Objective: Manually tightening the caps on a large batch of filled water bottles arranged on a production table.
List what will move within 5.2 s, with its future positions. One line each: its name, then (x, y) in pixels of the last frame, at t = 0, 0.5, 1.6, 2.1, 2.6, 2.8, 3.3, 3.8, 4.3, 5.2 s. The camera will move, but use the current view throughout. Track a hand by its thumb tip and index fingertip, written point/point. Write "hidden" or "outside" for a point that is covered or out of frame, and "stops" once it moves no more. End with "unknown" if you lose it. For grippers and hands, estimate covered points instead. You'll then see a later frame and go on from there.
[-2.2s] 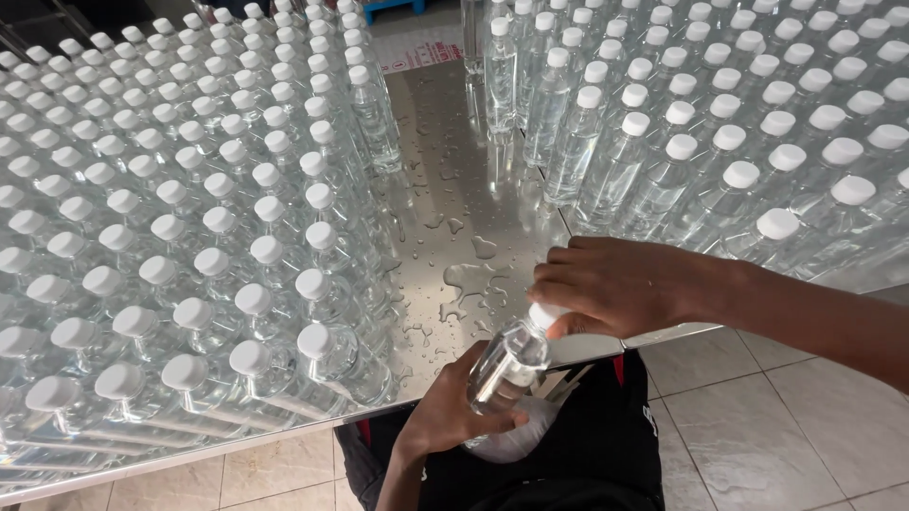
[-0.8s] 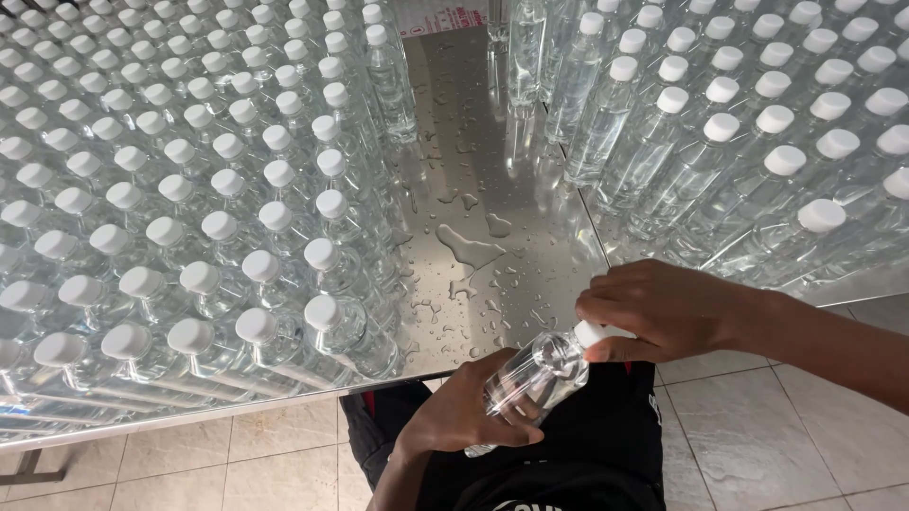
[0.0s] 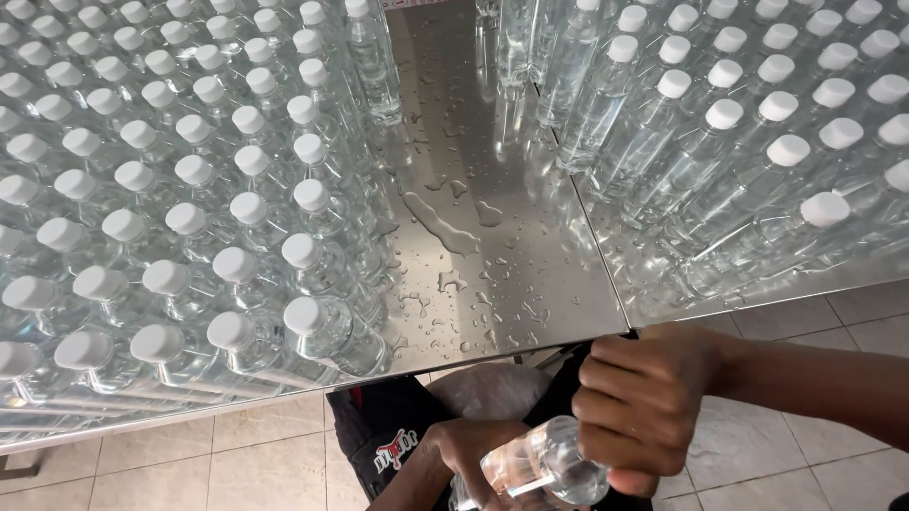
clear water bottle with white cap: (543, 466) (527, 338) (392, 92) (383, 97) (375, 89) stops
clear water bottle with white cap: (594, 111) (594, 111) (594, 111) (594, 111) (594, 111) (594, 111) (544, 183) (509, 336) (475, 319) (498, 327)
left hand: outside/(549, 488) (504, 384)/(498, 325) (480, 414)/(462, 367) (515, 412)/(508, 365) (515, 416)/(511, 368) (541, 423)/(539, 377) (505, 384)/(487, 328) (511, 334)/(525, 301) (477, 294)/(500, 290) (531, 364)/(513, 303)
right hand: (615, 495)/(613, 426) (556, 277)/(589, 300) (355, 47)/(383, 47) (347, 42)/(359, 24) (563, 21)/(596, 6) (584, 39)/(625, 46) (540, 148)/(550, 128) (480, 242)/(473, 228) (576, 299)/(558, 300) (558, 299)/(543, 254)

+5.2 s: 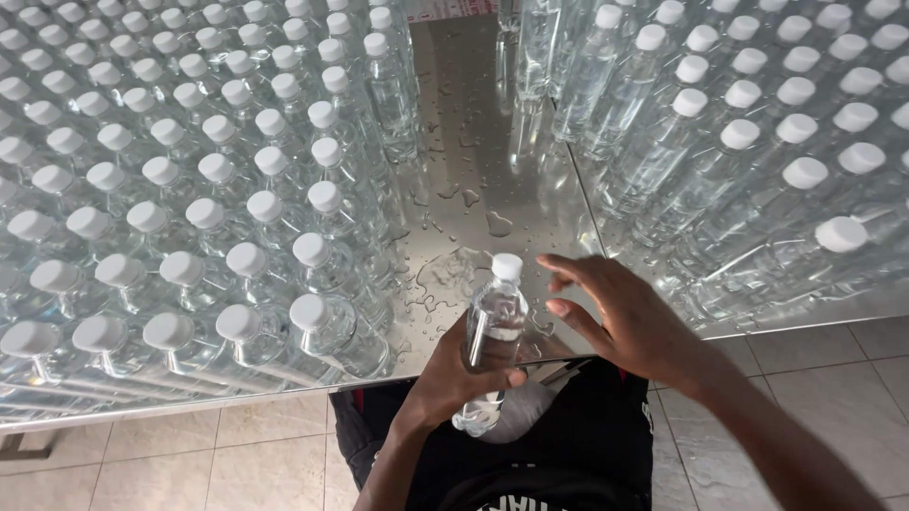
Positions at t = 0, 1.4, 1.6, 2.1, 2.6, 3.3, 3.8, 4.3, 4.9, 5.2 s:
clear water bottle with white cap: (493, 338) (511, 361) (512, 360) (511, 390) (511, 411) (558, 490) (523, 415) (535, 340) (455, 225) (411, 154)
left hand: (523, 377)/(511, 315) (519, 407)/(509, 348) (519, 402)/(502, 339) (516, 437)/(520, 368) (502, 470)/(535, 390) outside (509, 463)/(558, 412) (507, 371)/(514, 320) (491, 265)/(419, 198) (474, 355)/(462, 318)
right hand: (555, 314)/(541, 268) (542, 322)/(572, 319) (538, 312)/(574, 314) (561, 361)/(568, 342) (577, 395)/(562, 356) (598, 461)/(618, 424) (574, 321)/(608, 348) (589, 288)/(611, 288) (448, 181)/(465, 166) (391, 116)/(404, 105)

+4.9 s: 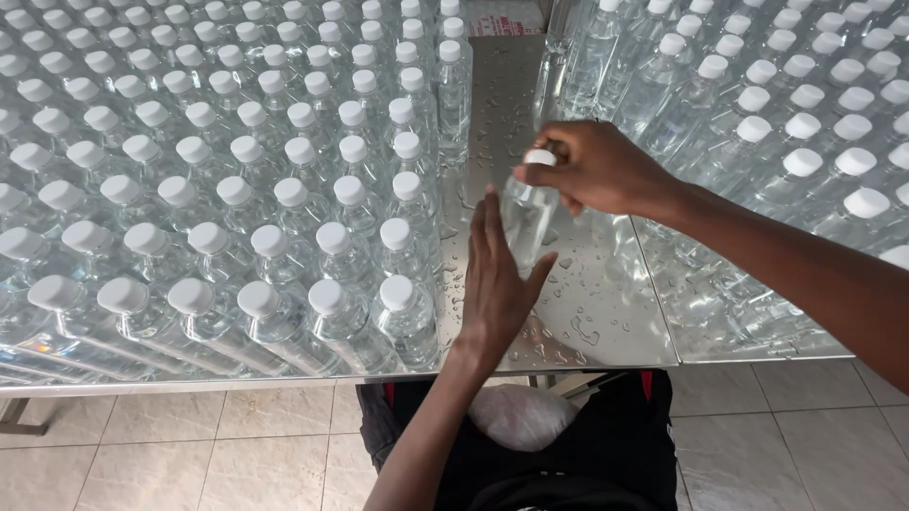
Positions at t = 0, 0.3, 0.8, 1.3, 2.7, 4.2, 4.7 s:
clear water bottle with white cap: (525, 217) (478, 151) (460, 132) (465, 127) stops
clear water bottle with white cap: (589, 60) (589, 60) (589, 60) hidden (551, 306) (592, 354) (577, 387)
left hand: (556, 259)/(495, 189) (537, 343)/(530, 305) (512, 328)/(507, 303) (528, 336)/(523, 314) (567, 301)/(568, 292) (599, 405)/(590, 334) (573, 437)/(592, 372)
right hand: (526, 174)/(537, 163) (463, 113)/(475, 104) (453, 81)/(458, 66) unknown

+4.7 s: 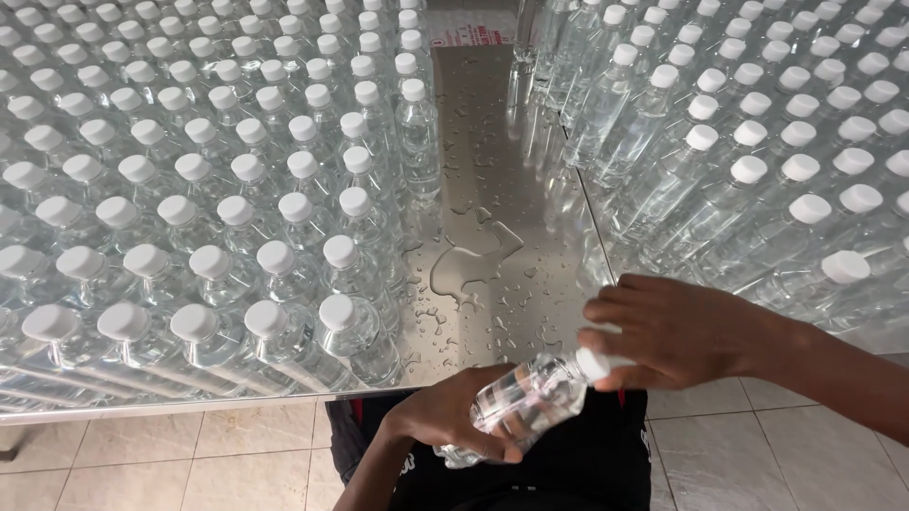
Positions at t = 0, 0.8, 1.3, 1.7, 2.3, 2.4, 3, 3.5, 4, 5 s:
clear water bottle with white cap: (525, 403) (529, 448) (523, 445) (542, 344) (478, 245) (462, 218) (414, 170) stops
clear water bottle with white cap: (660, 192) (660, 192) (660, 192) (660, 192) (660, 192) (660, 192) (660, 192) (668, 182) (622, 214) (531, 399)
left hand: (515, 457)/(543, 387) (489, 491)/(569, 468) (495, 489)/(564, 446) (534, 394)/(513, 329) (511, 295)/(440, 237) (498, 314)/(439, 262) (483, 342)/(465, 310) (497, 345)/(477, 309) (527, 360)/(506, 309) (535, 450)/(560, 376)
right hand: (603, 382)/(592, 348) (602, 468)/(581, 387) (576, 392)/(583, 392) (579, 271)/(604, 312) (473, 205)/(482, 185) (443, 186)/(458, 168) (394, 138)/(401, 118) (655, 107)/(703, 102) (616, 186)/(636, 164) (575, 344)/(613, 354)

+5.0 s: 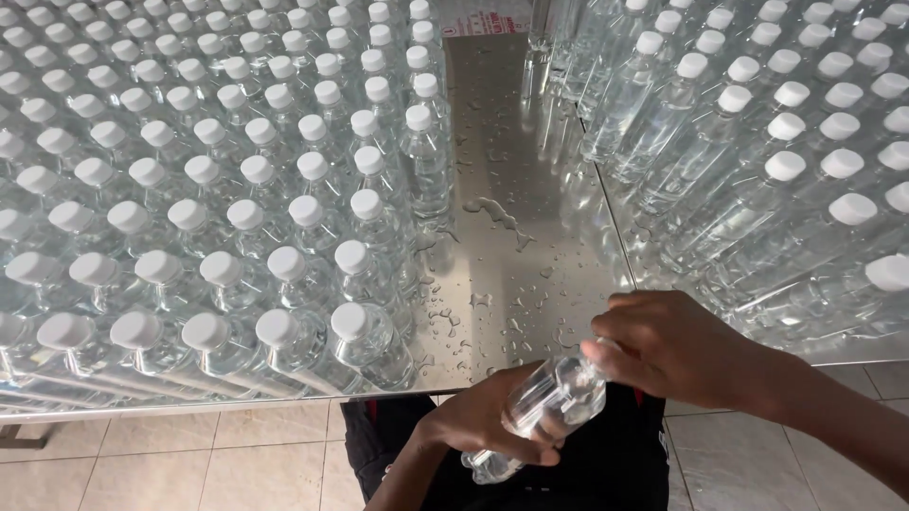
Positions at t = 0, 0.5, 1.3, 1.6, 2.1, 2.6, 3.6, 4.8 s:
clear water bottle with white cap: (547, 406) (539, 418) (574, 460) (586, 491) (568, 365) (543, 325) (441, 206) (438, 214)
left hand: (551, 461)/(576, 383) (531, 476)/(574, 391) (523, 500)/(585, 475) outside/(616, 509) (569, 417)/(553, 341) (530, 370)/(545, 293) (487, 334)/(468, 301) unknown
right hand: (593, 351)/(632, 361) (621, 406)/(611, 368) (668, 487)/(649, 420) (657, 474)/(676, 462) (604, 291)/(633, 326) (605, 277)/(608, 284) (430, 211)/(422, 131) outside

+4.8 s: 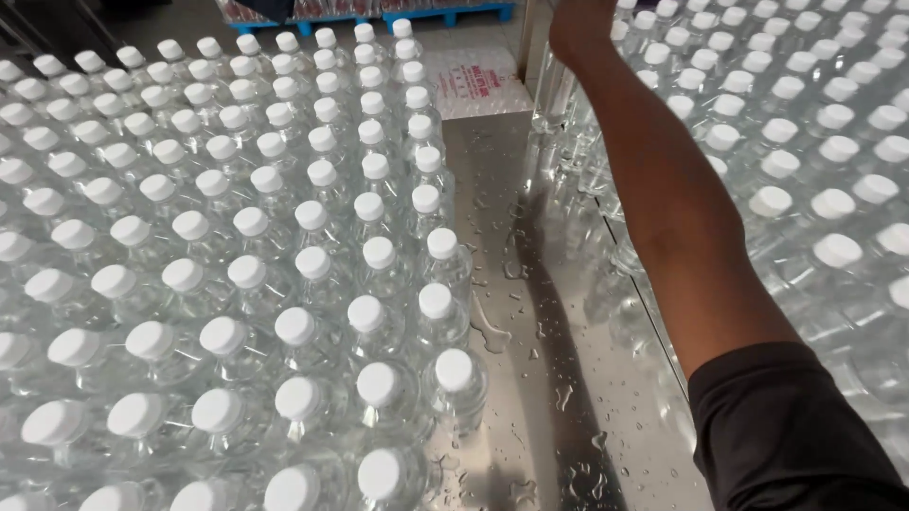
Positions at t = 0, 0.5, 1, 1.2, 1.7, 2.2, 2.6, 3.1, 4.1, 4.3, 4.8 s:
clear water bottle with white cap: (555, 82) (538, 102) outside outside outside outside outside outside outside outside outside
right hand: (554, 50)/(556, 29) (522, 54)/(536, 36) (596, 473)/(598, 424) outside outside/(668, 505) outside outside outside outside outside outside

